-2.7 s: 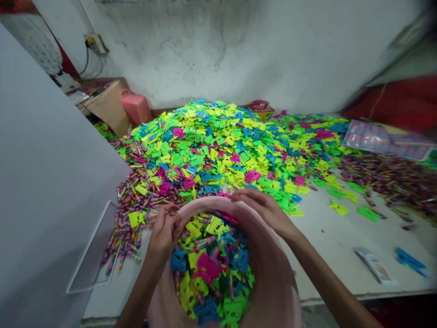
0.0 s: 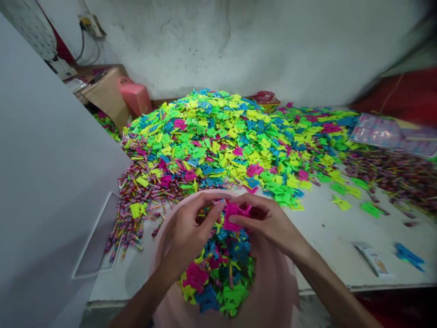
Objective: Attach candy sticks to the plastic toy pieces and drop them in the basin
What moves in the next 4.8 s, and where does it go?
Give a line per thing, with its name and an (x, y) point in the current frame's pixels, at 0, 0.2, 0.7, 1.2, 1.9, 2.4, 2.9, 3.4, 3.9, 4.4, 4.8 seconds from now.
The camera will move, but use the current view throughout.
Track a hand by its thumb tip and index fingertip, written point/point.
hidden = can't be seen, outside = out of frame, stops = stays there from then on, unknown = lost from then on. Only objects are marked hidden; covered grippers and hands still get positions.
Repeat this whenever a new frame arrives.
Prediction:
magenta plastic toy piece: (236, 216) (237, 216) (238, 215) (238, 219) (235, 223) (228, 223) (224, 230) (224, 228) (231, 223) (220, 255) (220, 255)
wrapped candy stick: (218, 203) (218, 202) (218, 204) (217, 207) (214, 213) hidden hidden hidden hidden hidden hidden
left hand: (223, 204)/(224, 201) (221, 203)/(223, 202) (219, 204)/(220, 206) (221, 209)/(218, 213) (215, 217)/(211, 217) (231, 236)/(217, 207) (228, 244)/(213, 224) (225, 237)/(210, 228) (222, 234)/(209, 223) (208, 205)/(210, 197) (182, 205)/(182, 205)
right hand: (229, 215)/(229, 208) (231, 215)/(237, 215) (232, 209)/(241, 219) (231, 213)/(228, 212) (228, 216)/(229, 218) (223, 212)/(227, 220) (221, 221)/(222, 227) (218, 216)/(218, 218) (227, 216)/(223, 217) (206, 237)/(203, 243) (248, 177)/(249, 177)

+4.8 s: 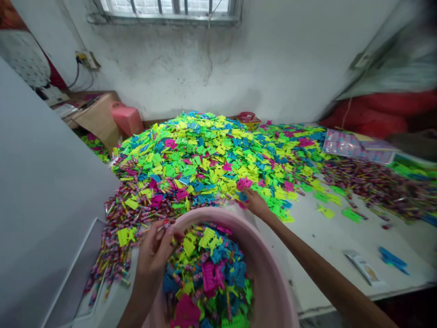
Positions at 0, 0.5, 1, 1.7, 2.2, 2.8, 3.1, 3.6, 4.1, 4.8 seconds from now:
blue plastic toy piece: hidden hidden (201, 202) (223, 218) (225, 232) (227, 242) (225, 247) (222, 249) (224, 243) (220, 254)
wrapped candy stick: (165, 225) (202, 223) (183, 233) (194, 230) (204, 228) (206, 235) (204, 243) hidden hidden hidden
left hand: (173, 228)/(174, 228) (206, 226)/(207, 226) (188, 234)/(190, 232) unknown
right hand: (238, 192)/(239, 192) (230, 203)/(226, 200) (203, 203)/(201, 198) (222, 204)/(220, 208) (223, 238)/(221, 228) (219, 243)/(222, 241) (215, 244)/(219, 246) (213, 244)/(215, 248) (219, 236)/(218, 238) (190, 208)/(185, 203)

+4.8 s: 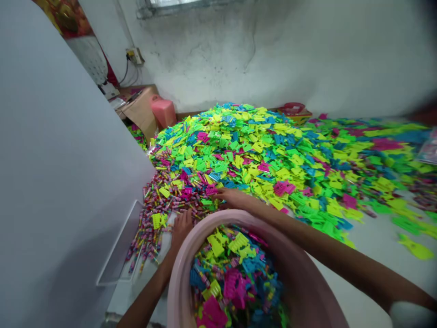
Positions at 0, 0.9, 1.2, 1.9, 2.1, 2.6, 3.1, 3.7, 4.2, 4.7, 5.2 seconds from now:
yellow plastic toy piece: hidden (221, 188) (221, 190) (227, 192) (231, 196) (236, 205) (257, 232) (278, 247) (265, 251) (273, 246) (293, 263)
wrapped candy stick: hidden hidden hidden (195, 192) (194, 191) (197, 204) (232, 220) (247, 231) (243, 235) (246, 233) (260, 255)
right hand: (219, 206)/(214, 200) (226, 205)/(224, 202) (223, 195)/(224, 194) (230, 192)/(232, 189) (233, 194)/(234, 190) (235, 199)/(236, 198) (261, 228)/(254, 219) (267, 243)/(258, 237) (261, 249)/(259, 248) (263, 231)/(259, 226) (293, 235)/(274, 258)

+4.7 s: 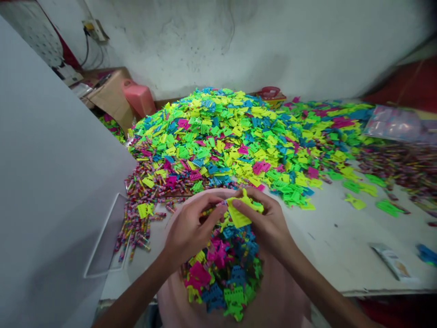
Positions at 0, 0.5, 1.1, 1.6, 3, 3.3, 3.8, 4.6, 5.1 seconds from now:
yellow plastic toy piece: (242, 210) (254, 217) (253, 219) (253, 208) (247, 295) stops
blue plastic toy piece: hidden hidden hidden hidden (240, 168) (238, 202) (238, 218) (237, 220) (239, 223)
wrapped candy stick: (221, 204) (233, 220) (234, 222) (238, 217) hidden hidden hidden hidden hidden
left hand: (224, 204)/(226, 207) (243, 221)/(240, 220) (242, 227)/(244, 225) (242, 220)/(240, 218) (216, 213)/(217, 218) (213, 210)/(201, 217) (215, 207)/(218, 206) (210, 205)/(207, 209) (214, 208)/(209, 216)
right hand: (235, 200)/(233, 197) (256, 197)/(242, 219) (254, 197)/(241, 218) (255, 190)/(240, 203) (245, 167)/(246, 165) (238, 203)/(235, 191) (236, 216)/(226, 203) (230, 215)/(224, 206) (229, 215)/(225, 208)

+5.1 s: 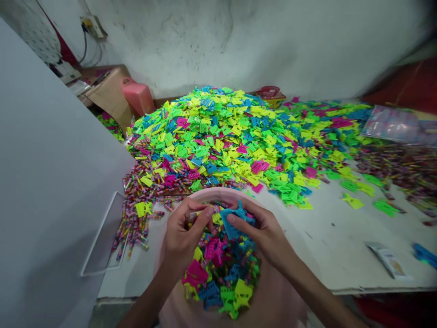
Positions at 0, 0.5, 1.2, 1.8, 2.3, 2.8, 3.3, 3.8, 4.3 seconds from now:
blue plastic toy piece: (236, 221) (233, 225) (250, 224) (254, 225) (231, 266) stops
blue plastic toy piece: hidden hidden hidden hidden hidden hidden (236, 167) (239, 214) (235, 222)
wrapped candy stick: (206, 212) (208, 218) (226, 231) (235, 236) hidden hidden hidden hidden hidden
wrapped candy stick: hidden hidden hidden hidden hidden (163, 215) (189, 196) (214, 207) (215, 214)
left hand: (211, 206)/(206, 215) (208, 216)/(205, 223) (227, 232)/(224, 244) (235, 239)/(237, 249) (188, 210)/(187, 208) (175, 215)/(174, 212) (194, 199)/(197, 198) (215, 206)/(219, 202) (217, 216)/(219, 214)
right hand: (226, 213)/(222, 207) (224, 214)/(223, 214) (254, 204)/(248, 228) (254, 206)/(252, 227) (234, 214)/(223, 187) (220, 168)/(220, 164) (229, 169)/(230, 172) (230, 215)/(220, 201) (226, 220)/(222, 215)

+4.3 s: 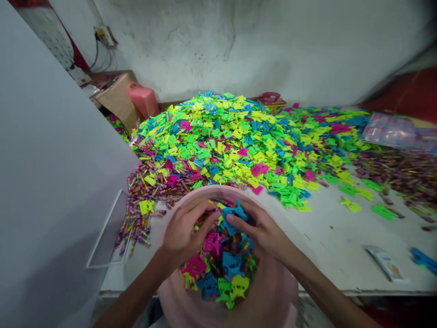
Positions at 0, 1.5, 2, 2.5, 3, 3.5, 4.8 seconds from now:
blue plastic toy piece: (235, 219) (229, 226) hidden hidden hidden hidden hidden
yellow plastic toy piece: hidden (252, 179) (246, 209) (230, 220) (230, 229) (233, 234) (232, 240)
wrapped candy stick: hidden (191, 206) (200, 207) (211, 208) (210, 212) (218, 221) hidden
left hand: (218, 212)/(220, 211) (196, 206)/(194, 204) unknown
right hand: (226, 214)/(222, 211) (253, 177)/(254, 174) (241, 202)/(244, 207) (223, 218)/(226, 218) (229, 221)/(227, 219) (225, 229)/(231, 234) (225, 230)/(232, 236)

